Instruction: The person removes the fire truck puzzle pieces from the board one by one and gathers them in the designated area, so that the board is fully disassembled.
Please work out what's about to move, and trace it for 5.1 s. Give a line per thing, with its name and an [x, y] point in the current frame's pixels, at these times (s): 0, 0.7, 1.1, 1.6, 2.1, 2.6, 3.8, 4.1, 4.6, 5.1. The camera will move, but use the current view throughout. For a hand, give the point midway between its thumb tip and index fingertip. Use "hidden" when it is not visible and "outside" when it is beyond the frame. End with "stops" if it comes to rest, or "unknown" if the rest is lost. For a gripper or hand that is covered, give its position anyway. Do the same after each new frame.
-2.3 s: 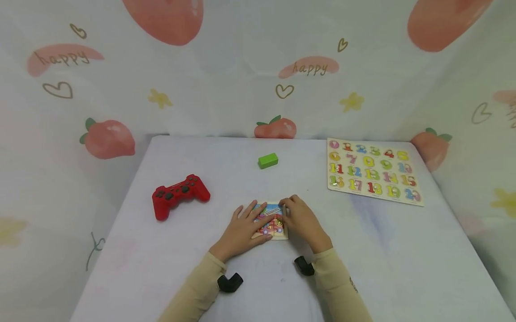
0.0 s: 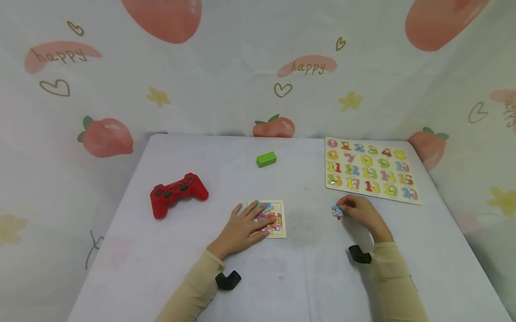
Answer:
red puzzle piece with yellow hose reel: [277, 219] [277, 219] [277, 219] [276, 218] [277, 219] [274, 218] [317, 227] [341, 234] [340, 229] [340, 229]
right hand: [338, 208] [318, 204] [278, 218] [278, 219] [278, 218] [277, 215] [319, 223] [343, 231] [342, 226] [341, 225]

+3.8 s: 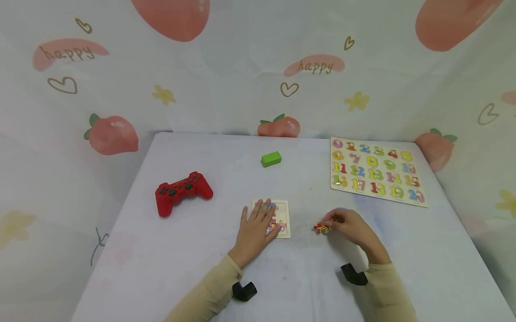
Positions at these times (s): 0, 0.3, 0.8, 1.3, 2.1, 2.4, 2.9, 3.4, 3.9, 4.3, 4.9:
red puzzle piece with yellow hose reel: [322, 228] [346, 235] [345, 231] stops
red and yellow rear wheel corner puzzle piece: [282, 229] [282, 229] [282, 229] [282, 229] [281, 229] [281, 229] [281, 228] [323, 235] [351, 249] stops
right hand: [324, 224] [348, 233] [347, 227] [347, 227] [281, 230] [281, 230] [283, 227] [326, 234] [353, 248] [351, 249] [336, 232]

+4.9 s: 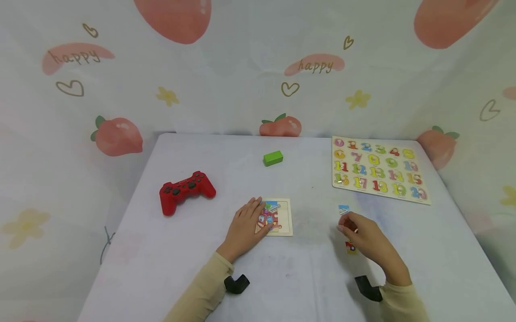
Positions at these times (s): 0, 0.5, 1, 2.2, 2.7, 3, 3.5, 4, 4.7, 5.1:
blue sky and green tree edge puzzle piece: [272, 206] [272, 206] [272, 206] [271, 205] [314, 202] [327, 207] stops
right hand: [337, 229] [279, 211] [275, 210] [276, 202] [320, 202] [334, 207] [332, 207] [330, 210] [277, 217] [273, 217]

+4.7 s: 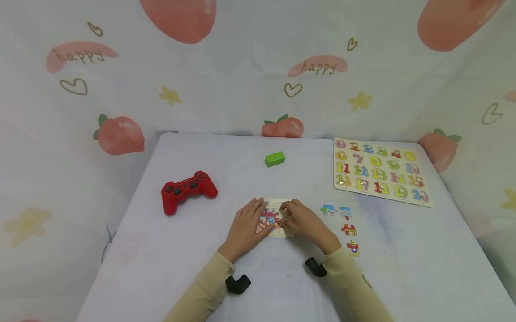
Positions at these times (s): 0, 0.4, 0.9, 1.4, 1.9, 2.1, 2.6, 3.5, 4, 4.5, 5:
red and blue truck body puzzle piece: [274, 218] [273, 218] [273, 217] [274, 217] [276, 214] [293, 212] [332, 224] stops
right hand: [279, 218] [275, 217] [275, 217] [274, 214] [280, 209] [297, 208] [335, 221] [333, 223] [316, 222] [276, 229] [275, 229]

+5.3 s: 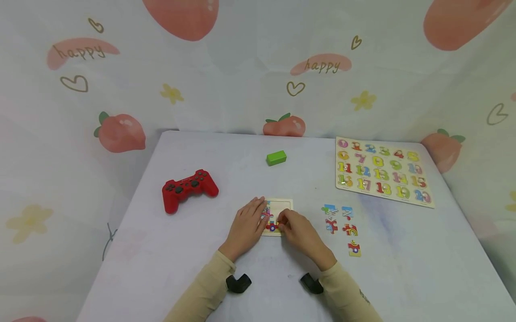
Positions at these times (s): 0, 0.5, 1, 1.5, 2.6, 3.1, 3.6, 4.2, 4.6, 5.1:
red and yellow front wheel edge puzzle piece: [273, 226] [311, 227] [333, 242] [335, 247] stops
blue and green treetop corner puzzle piece: [268, 206] [268, 206] [268, 206] [268, 206] [268, 206] [265, 206] [265, 206] [304, 207] [313, 209] [313, 209]
right hand: [277, 226] [316, 225] [339, 240] [340, 245] [278, 217] [267, 212] [268, 211] [307, 212] [318, 213] [317, 213]

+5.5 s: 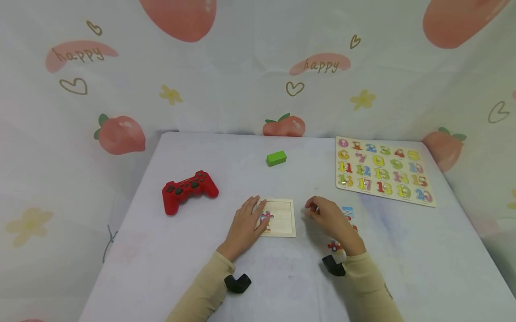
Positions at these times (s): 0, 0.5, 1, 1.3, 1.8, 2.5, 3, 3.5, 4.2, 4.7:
red truck windshield puzzle piece: [266, 216] [266, 216] [265, 218] [265, 217] [265, 218] [303, 213] [316, 223] stops
right hand: [304, 213] [270, 217] [266, 218] [266, 215] [267, 213] [304, 209] [318, 220] [317, 221] [287, 225] unknown

